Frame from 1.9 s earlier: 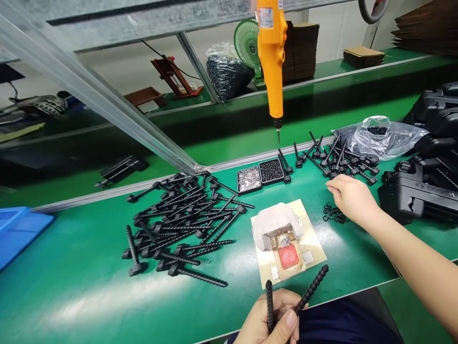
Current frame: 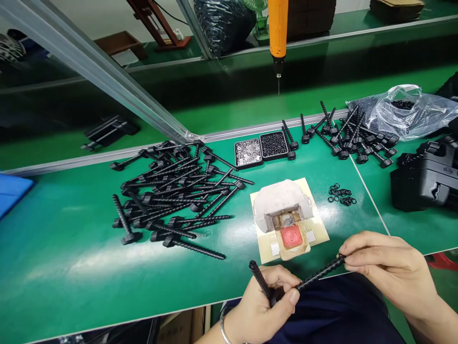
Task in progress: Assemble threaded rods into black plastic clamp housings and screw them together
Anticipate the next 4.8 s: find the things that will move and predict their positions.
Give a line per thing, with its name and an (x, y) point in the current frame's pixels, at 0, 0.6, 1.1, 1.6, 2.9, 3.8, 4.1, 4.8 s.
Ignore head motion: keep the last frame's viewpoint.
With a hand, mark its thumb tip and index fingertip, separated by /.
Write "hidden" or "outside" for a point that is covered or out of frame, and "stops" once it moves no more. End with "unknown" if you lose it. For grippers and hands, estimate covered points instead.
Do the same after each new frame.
black threaded rod: (315, 277) (319, 309) (315, 322) (327, 322) outside (306, 327) (294, 321) hidden
black threaded rod: (262, 283) (257, 290) (249, 296) (258, 302) (279, 326) (263, 296) (265, 280) (267, 258)
left hand: (295, 290)/(297, 292) (294, 317)/(296, 313) (287, 330)/(290, 316) outside/(292, 325) (304, 318)/(307, 300) (296, 300)/(299, 297) (300, 315)/(291, 307) (263, 272)/(286, 269)
right hand: (349, 260)/(342, 268) (359, 318)/(348, 311) outside/(340, 324) outside/(302, 341) (298, 337)/(297, 303) (300, 295)/(286, 289) (289, 328)/(266, 320) (317, 142)/(329, 139)

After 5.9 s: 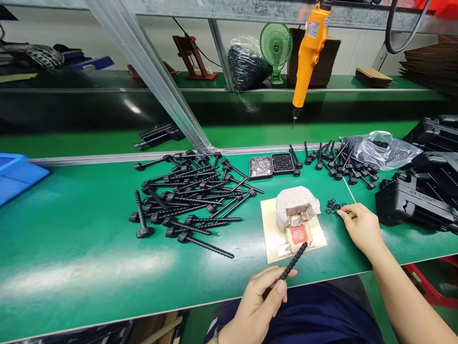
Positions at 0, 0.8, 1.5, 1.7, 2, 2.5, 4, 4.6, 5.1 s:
black threaded rod: (290, 267) (302, 282) (301, 291) (302, 293) (305, 309) (310, 313) (338, 285) (321, 322) (314, 343)
small black rubber O-ring: (338, 209) (344, 240) (327, 272) (327, 277) hidden hidden hidden hidden hidden
left hand: (282, 282)/(294, 274) (296, 293)/(307, 289) (297, 302)/(310, 298) (297, 305)/(310, 305) (297, 317)/(313, 327) (297, 324)/(317, 334) (295, 313)/(295, 289) (301, 304)/(298, 279) (303, 313)/(308, 290)
right hand: (339, 210)/(340, 214) (344, 240)/(343, 240) (330, 277)/(327, 280) (327, 283)/(322, 280) (331, 310)/(326, 299) (334, 323)/(324, 296) (314, 299)/(312, 292) (317, 294)/(300, 295) (295, 313)/(294, 299)

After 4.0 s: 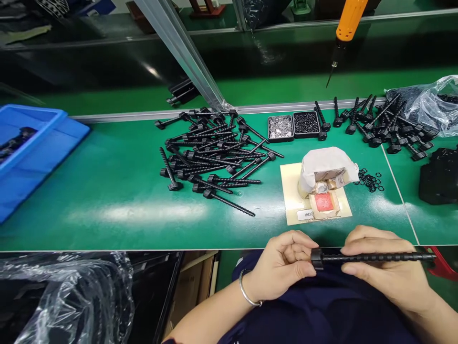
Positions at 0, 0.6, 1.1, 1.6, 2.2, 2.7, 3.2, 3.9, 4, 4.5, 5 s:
black threaded rod: (369, 257) (346, 286) (334, 300) (335, 297) (398, 116) (356, 114) hidden hidden hidden hidden hidden
black threaded rod: (228, 203) (228, 203) (228, 203) (228, 203) (228, 203) (228, 203) (228, 203) (230, 207) (233, 207) (248, 230) (295, 276)
small black rubber O-ring: hidden hidden hidden hidden hidden hidden hidden hidden hidden (375, 178) (344, 253)
left hand: (318, 274)/(317, 252) (322, 266)/(321, 244) (323, 272)/(330, 254) (321, 274)/(331, 250) (292, 222)/(300, 233) unknown
right hand: (338, 264)/(337, 259) (341, 260)/(324, 259) (316, 272)/(314, 259) (331, 265)/(321, 259) (384, 146)/(379, 152) (341, 117)/(347, 112) (346, 131)/(349, 123) (365, 182)/(363, 179) (368, 183)/(366, 180) (379, 180)/(372, 179) (347, 252)/(354, 269)

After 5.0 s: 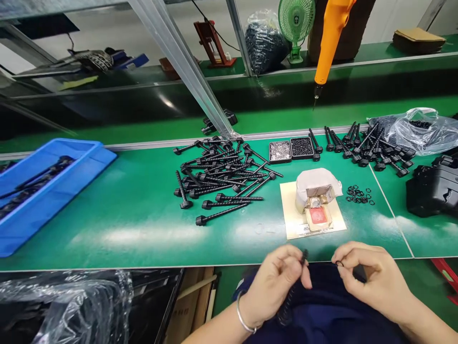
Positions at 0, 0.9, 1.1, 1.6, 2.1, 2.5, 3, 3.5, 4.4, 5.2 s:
black threaded rod: (294, 287) (315, 281) (315, 279) (312, 278) (322, 296) (325, 286) (323, 288) (330, 264) (359, 273) (330, 315)
small black rubber O-ring: (339, 263) (330, 262) (329, 260) hidden hidden hidden hidden hidden hidden hidden
left hand: (298, 263)/(300, 264) (320, 280)/(317, 283) (320, 277)/(316, 281) (318, 274)/(314, 279) (325, 300)/(325, 302) (323, 292)/(326, 296) (323, 294)/(325, 297) (310, 281)/(315, 273) (310, 271)/(304, 266) (316, 288)/(321, 267)
right hand: (341, 261)/(348, 278) (346, 265)/(329, 262) (341, 262)/(329, 262) (342, 269)/(322, 264) (336, 299)/(331, 286) (332, 293)/(332, 278) (332, 294)/(328, 282) (344, 269)/(343, 260) (322, 274)/(319, 269) (313, 296)/(307, 272)

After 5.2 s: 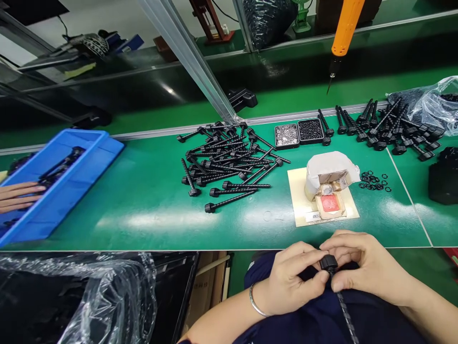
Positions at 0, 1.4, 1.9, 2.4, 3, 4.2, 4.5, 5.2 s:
black threaded rod: (342, 301) (395, 114) hidden hidden hidden hidden hidden hidden
black threaded rod: (233, 191) (233, 191) (243, 197) (224, 250) (327, 258) (343, 272) (351, 253) (377, 282)
left hand: (327, 275)/(333, 255) (244, 195)/(239, 186) (242, 197)/(244, 194) (242, 233)/(240, 222) (320, 261)/(334, 256) (333, 273)/(325, 271) (321, 269)/(320, 255) (321, 260)/(325, 248)
right hand: (325, 283)/(319, 260) (388, 136)/(395, 134) (366, 143)/(365, 143) (369, 176)/(367, 179) (369, 186)/(369, 190) (333, 285)/(330, 275) (343, 264)/(344, 257) (329, 264)/(327, 261)

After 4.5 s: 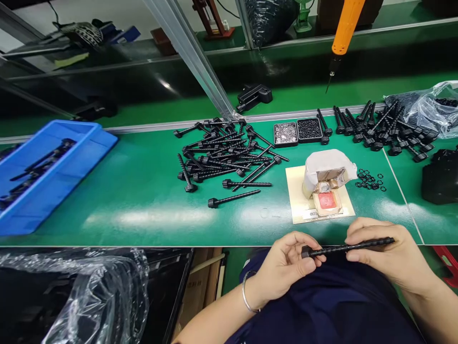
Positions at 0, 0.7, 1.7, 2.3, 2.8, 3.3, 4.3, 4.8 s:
black threaded rod: (346, 247) (372, 274) (326, 303) (357, 177) (375, 130) hidden hidden hidden
black threaded rod: (247, 184) (247, 184) (247, 184) (247, 184) (247, 184) (247, 184) (331, 247) (333, 259)
left hand: (317, 265)/(316, 251) (317, 256)/(320, 245) (314, 273)/(326, 250) (304, 262)/(312, 258) unknown
right hand: (338, 260)/(339, 253) (325, 260)/(322, 257) (323, 266)/(322, 264) (352, 203)/(353, 194) (361, 131)/(377, 128) (394, 193)/(391, 190) (364, 230)/(361, 228) (366, 259)/(368, 250)

